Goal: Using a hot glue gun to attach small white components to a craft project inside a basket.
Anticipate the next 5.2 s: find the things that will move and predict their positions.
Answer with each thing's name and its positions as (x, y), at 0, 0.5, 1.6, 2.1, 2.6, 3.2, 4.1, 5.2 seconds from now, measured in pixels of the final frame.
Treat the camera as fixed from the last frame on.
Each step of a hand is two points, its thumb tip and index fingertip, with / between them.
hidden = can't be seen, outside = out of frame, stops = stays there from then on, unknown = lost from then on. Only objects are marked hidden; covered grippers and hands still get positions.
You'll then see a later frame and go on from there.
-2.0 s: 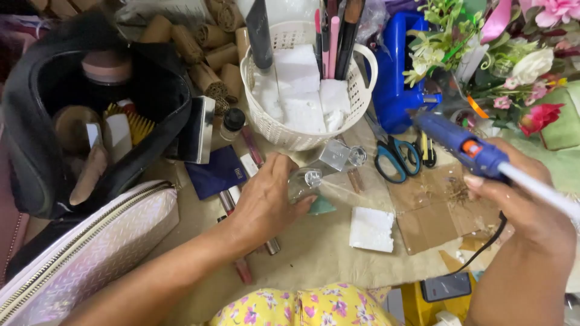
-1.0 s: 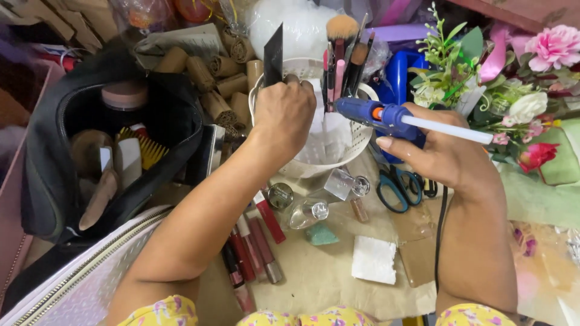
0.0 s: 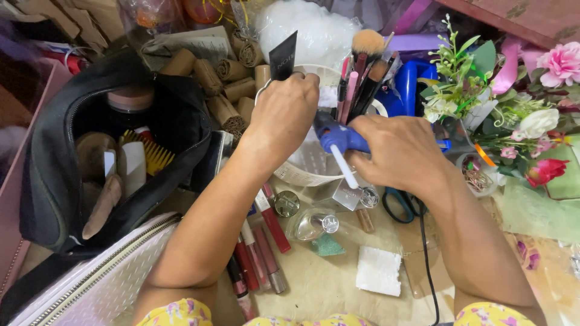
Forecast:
blue hot glue gun: (337, 136) (327, 127) (326, 125) (341, 128) (341, 130) (335, 125) (333, 131) (344, 137)
left hand: (294, 99)/(307, 96) (292, 101)/(304, 98) (291, 100)/(303, 93) (291, 101)/(304, 94) (292, 102)/(304, 95) (292, 99)/(304, 95) (290, 119)/(303, 104) (314, 132)/(337, 138)
right hand: (353, 157)/(357, 140) (339, 147)/(350, 130) (340, 142)/(350, 123) (353, 149)/(370, 133) (348, 153)/(360, 136) (344, 144)/(364, 132) (353, 148)/(358, 134) (358, 144)/(360, 134)

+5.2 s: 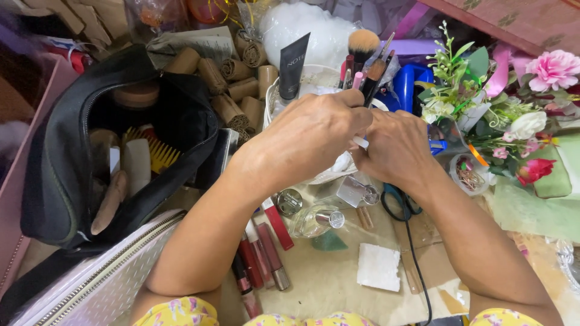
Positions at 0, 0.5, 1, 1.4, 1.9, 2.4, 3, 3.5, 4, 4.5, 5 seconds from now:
blue hot glue gun: (349, 136) (346, 133) (352, 132) (363, 132) (365, 123) (413, 112) (444, 127) (451, 135) (456, 137) (467, 141) (472, 143)
bunch of makeup brushes and pencils: (362, 70) (362, 70) (362, 70) (362, 70) (362, 70) (362, 70) (362, 70) (362, 70) (362, 70) (362, 70) (394, 92)
white foam block: hidden hidden hidden hidden hidden (331, 97) (333, 107) (320, 97) (316, 99) (325, 98) hidden
left hand: (323, 130)/(345, 137) (320, 125)/(337, 136) (321, 122)/(342, 131) (353, 133)/(352, 127) (360, 129)/(376, 82) (301, 89)/(312, 94) (311, 101)/(314, 107) (305, 115)/(312, 124) (305, 115)/(312, 127) (319, 114)/(316, 119) (356, 97)/(350, 98)
right hand: (361, 143)/(363, 134) (359, 142)/(360, 135) (357, 140)/(361, 133) (361, 133)/(374, 136) (356, 138)/(369, 140) (406, 133)/(403, 126) (438, 147)/(438, 149) (447, 156)/(441, 152) (450, 160)/(451, 162) (460, 162)/(459, 164) (464, 165)/(460, 155)

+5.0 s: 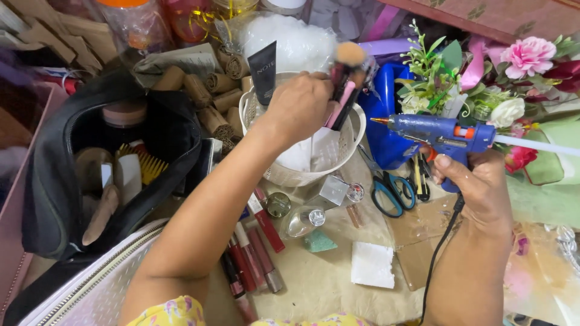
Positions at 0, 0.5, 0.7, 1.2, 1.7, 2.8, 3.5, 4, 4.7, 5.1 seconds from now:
blue hot glue gun: (444, 133) (445, 135) (450, 135) (454, 136) (459, 141) (322, 104) (305, 92) (314, 93) (319, 101) (322, 103)
bunch of makeup brushes and pencils: (343, 89) (362, 99) (360, 98) (358, 97) (362, 100) (356, 74) stops
left hand: (330, 98)/(326, 99) (342, 114)/(332, 111) (337, 121)/(336, 107) (331, 126)/(332, 112) (321, 142)/(329, 118) (282, 180)/(279, 169) (277, 168)/(276, 149) (268, 131)/(266, 101) (320, 68)/(314, 66) (326, 68)/(322, 76)
right hand: (438, 155)/(435, 145) (441, 157)/(439, 153) (444, 158)/(441, 154) (446, 160)/(444, 153) (452, 164)/(447, 151) (320, 128)/(341, 122) (306, 111)/(324, 97) (313, 109)/(343, 111) (315, 117)/(326, 103) (328, 119)/(338, 119)

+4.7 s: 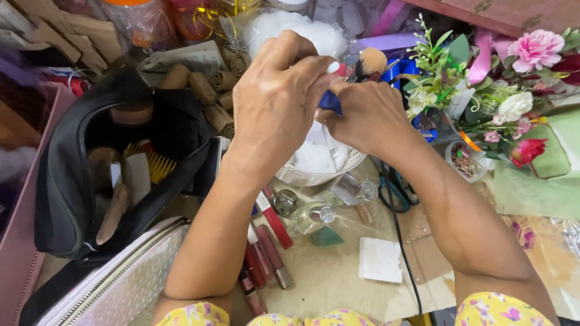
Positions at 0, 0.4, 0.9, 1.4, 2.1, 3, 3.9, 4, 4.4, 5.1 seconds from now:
blue hot glue gun: (328, 98) (331, 100) (332, 97) (344, 100) (345, 103) (340, 113) (360, 113) (347, 106) (336, 107) (342, 114)
left hand: (332, 66)/(325, 64) (338, 66)/(334, 73) (337, 67)/(335, 67) (350, 77)/(349, 69) (352, 83)/(353, 71) (339, 86)/(345, 76) (365, 92)/(367, 84) (351, 84)/(356, 66) (337, 77)/(337, 78) (346, 89)/(342, 92)
right hand: (323, 114)/(333, 100) (335, 116)/(345, 116) (333, 112)/(332, 100) (346, 112)/(343, 105) (343, 113)/(345, 98) (334, 123)/(358, 130) (351, 118)/(370, 121) (338, 112)/(359, 117) (331, 112)/(359, 123) (336, 121)/(351, 124)

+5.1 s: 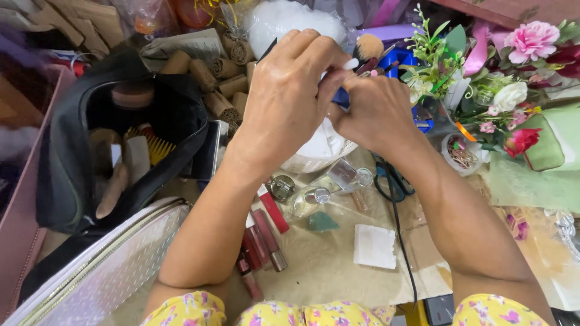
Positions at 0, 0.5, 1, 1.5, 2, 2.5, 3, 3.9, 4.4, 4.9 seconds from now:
blue hot glue gun: (339, 94) (335, 93) (352, 101) (366, 104) (456, 111) (514, 207) (473, 212) stops
clear glass perfume bottle with silver cap and red lettering: (311, 201) (311, 201) (311, 201) (311, 201) (311, 201) (311, 201) (311, 201) (311, 201) (306, 193) (301, 163)
left hand: (341, 63)/(337, 66) (339, 58)/(326, 60) (347, 69)/(345, 67) (368, 70)/(377, 55) (365, 98)/(359, 38) (287, 140)/(280, 93) (284, 91)/(270, 55) (309, 216)/(312, 185) (304, 216)/(302, 193) (297, 171)/(289, 136)
right hand: (333, 103)/(348, 106) (326, 86)/(341, 95) (338, 99)/(369, 116) (349, 104)/(378, 118) (427, 131)/(434, 112) (487, 246)/(499, 239) (459, 228)/(489, 222) (378, 199)/(367, 162) (454, 182)/(448, 120) (442, 167)/(435, 119)

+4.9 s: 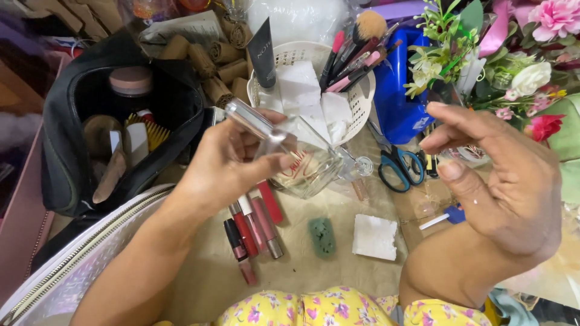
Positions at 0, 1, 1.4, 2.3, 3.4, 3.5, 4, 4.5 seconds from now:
clear glass perfume bottle with silver cap and red lettering: (295, 154) (269, 119) (264, 120) (261, 114) (262, 121) (274, 136) (312, 195) (316, 197)
left hand: (289, 162)/(284, 125) (244, 116)/(248, 112) (238, 118)/(247, 105) (235, 112)/(246, 104) (244, 123)/(244, 92) (264, 148)/(260, 106) (308, 213)/(316, 187) (306, 215)/(322, 167)
right hand: (441, 160)/(438, 107) (291, 218)/(318, 143) (292, 212)/(319, 136) (430, 93)/(434, 107) (426, 119)/(424, 133) (425, 120)/(426, 133) (427, 121)/(426, 132) (447, 126)/(451, 140)

